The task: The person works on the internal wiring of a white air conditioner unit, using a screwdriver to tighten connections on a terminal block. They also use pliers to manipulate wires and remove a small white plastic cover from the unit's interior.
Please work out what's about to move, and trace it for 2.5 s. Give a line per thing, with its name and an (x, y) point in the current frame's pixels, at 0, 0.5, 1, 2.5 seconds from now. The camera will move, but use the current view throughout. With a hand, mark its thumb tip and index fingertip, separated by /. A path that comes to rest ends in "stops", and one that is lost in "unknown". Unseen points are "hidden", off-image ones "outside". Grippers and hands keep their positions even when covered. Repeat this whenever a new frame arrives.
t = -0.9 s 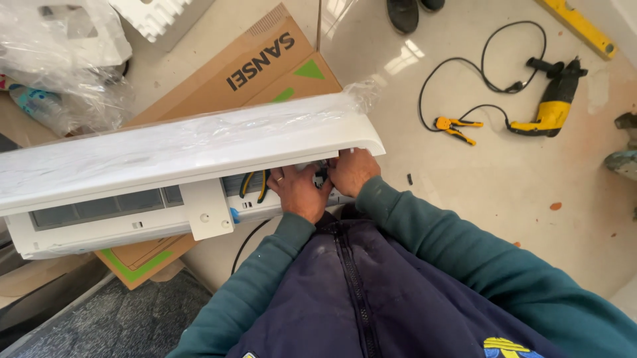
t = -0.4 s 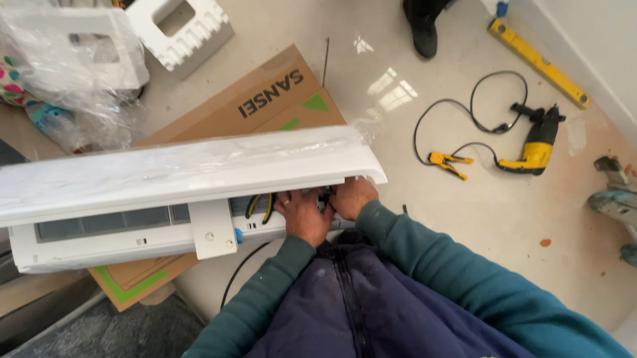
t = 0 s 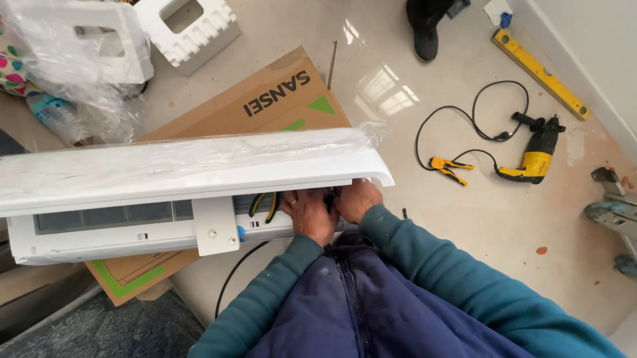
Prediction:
left hand: (338, 205)/(326, 187) (337, 207)/(325, 192) (333, 195)/(317, 180) (339, 187)/(325, 174)
right hand: (337, 196)/(341, 187) (355, 200)/(367, 190) (364, 201)/(370, 197) (342, 203)/(353, 198)

